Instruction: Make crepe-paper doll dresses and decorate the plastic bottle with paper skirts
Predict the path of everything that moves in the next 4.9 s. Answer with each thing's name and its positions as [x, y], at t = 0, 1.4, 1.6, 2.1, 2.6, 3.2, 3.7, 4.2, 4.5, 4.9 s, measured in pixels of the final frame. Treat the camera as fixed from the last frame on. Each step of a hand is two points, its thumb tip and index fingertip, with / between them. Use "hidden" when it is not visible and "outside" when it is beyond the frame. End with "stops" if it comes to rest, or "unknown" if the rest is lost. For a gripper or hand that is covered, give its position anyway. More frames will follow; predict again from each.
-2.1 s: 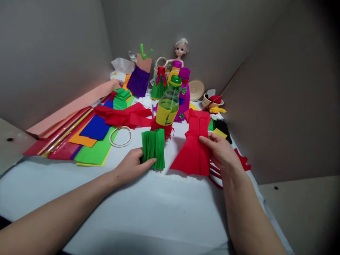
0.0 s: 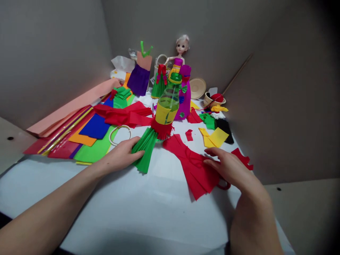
red crepe-paper dress: [193, 166] [188, 176] stops
thin white tape roll: [120, 135] [120, 135] [120, 135] [119, 135] [132, 143] [159, 163] [160, 171] [162, 179] [162, 182] [153, 177]
red-handled scissors: [222, 183] [207, 166] [207, 166] [208, 161] [212, 162] [212, 162] [212, 162] [212, 162] [212, 162] [208, 160]
left hand: [144, 151]/[141, 149] [134, 137]/[132, 135] [127, 139]/[128, 135] [122, 144]/[126, 136] unknown
right hand: [207, 158]/[205, 153] [211, 167]/[210, 164] [211, 168]/[212, 165] [209, 162]/[211, 159] [213, 155]/[216, 150] [179, 157]/[176, 160] [179, 162]/[179, 165] [177, 170]/[176, 173] [181, 167]/[177, 161] [211, 161]/[214, 163]

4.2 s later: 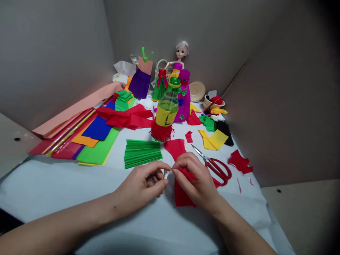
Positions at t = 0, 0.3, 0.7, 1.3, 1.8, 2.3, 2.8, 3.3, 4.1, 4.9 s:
thin white tape roll: [161, 178] [160, 180] [154, 174] [152, 169] [153, 170] [152, 172] [153, 177] [152, 179] [153, 179] [153, 185]
red-handled scissors: [210, 162] [210, 162] [207, 162] [210, 158] [197, 172] [195, 178] [194, 182] [193, 182] [211, 153] [217, 157]
left hand: [168, 181]/[171, 172] [168, 182]/[171, 174] [161, 169]/[162, 161] [158, 161]/[159, 155] [158, 163]/[160, 154] [159, 163]/[161, 154] [162, 171]/[167, 162] [163, 173]/[167, 166] [161, 170]/[164, 158] [165, 180]/[172, 165]
right hand: [177, 171]/[176, 173] [180, 168]/[176, 161] [210, 162]/[214, 165] [211, 163]/[211, 157] [197, 188]/[198, 175] [197, 196]/[196, 186] [196, 197]/[197, 193] [199, 195]/[200, 193] [215, 161]/[218, 162] [171, 163]/[172, 162]

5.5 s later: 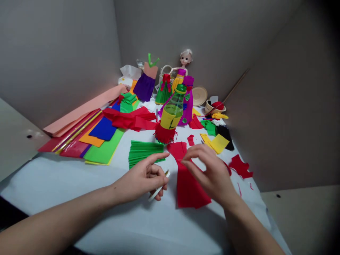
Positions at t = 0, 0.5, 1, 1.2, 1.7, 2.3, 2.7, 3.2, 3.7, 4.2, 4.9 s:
red crepe-paper dress: [189, 184] [189, 184] [189, 184] [189, 184] [189, 184] [189, 184] [189, 184] [197, 179] [210, 181] [224, 191] [206, 196]
thin white tape roll: [159, 186] [158, 184] [158, 182] [158, 182] [158, 182] [155, 156] [137, 148] [136, 150] stops
small white piece of tape: [182, 161] [181, 145] [178, 147] [178, 147] [177, 147] [177, 147] [177, 147] [176, 148] [182, 144] [177, 144] [180, 152]
left hand: [170, 179]/[169, 156] [169, 179]/[169, 160] [169, 178]/[169, 160] [169, 177]/[168, 160] [169, 178]/[169, 161] [159, 170]/[167, 157] [145, 154]/[147, 150] [153, 158]/[155, 150] [162, 163]/[161, 151] [185, 148]/[184, 143] [185, 154]/[183, 151]
right hand: [185, 159]/[185, 162] [183, 143]/[183, 145] [180, 144]/[179, 148] [179, 144]/[179, 148] [179, 146]/[180, 147] [182, 143]/[183, 139] [185, 147]/[189, 151] [185, 150]/[188, 154] [194, 148]/[199, 151] [189, 148]/[195, 152] [183, 151]/[186, 144]

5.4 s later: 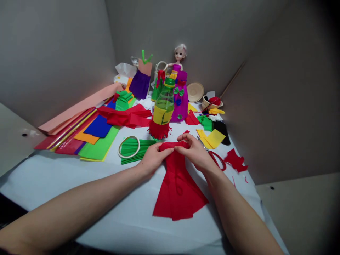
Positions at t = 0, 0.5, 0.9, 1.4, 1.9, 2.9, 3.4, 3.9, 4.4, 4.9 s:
right hand: [175, 147]/[179, 141] [177, 148]/[179, 141] [178, 147]/[179, 140] [178, 147]/[179, 140] [180, 143]/[181, 138] [175, 149]/[176, 152] stops

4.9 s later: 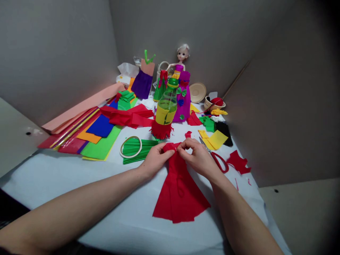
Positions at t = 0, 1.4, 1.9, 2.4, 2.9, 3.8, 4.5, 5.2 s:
right hand: [181, 149]/[181, 154] [180, 151]/[181, 142] [179, 152]/[179, 142] [181, 150]/[180, 142] [182, 149]/[181, 142] [178, 151]/[179, 153] [178, 151]/[179, 155] [179, 152]/[179, 156]

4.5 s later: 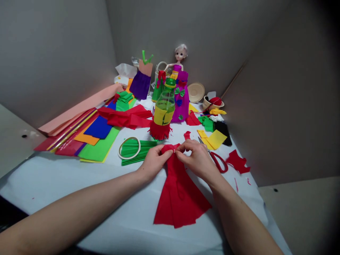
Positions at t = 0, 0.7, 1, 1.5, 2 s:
right hand: [177, 152]/[178, 156] [178, 153]/[179, 157] [178, 153]/[179, 157] [181, 151]/[181, 155] [198, 138]/[197, 141]

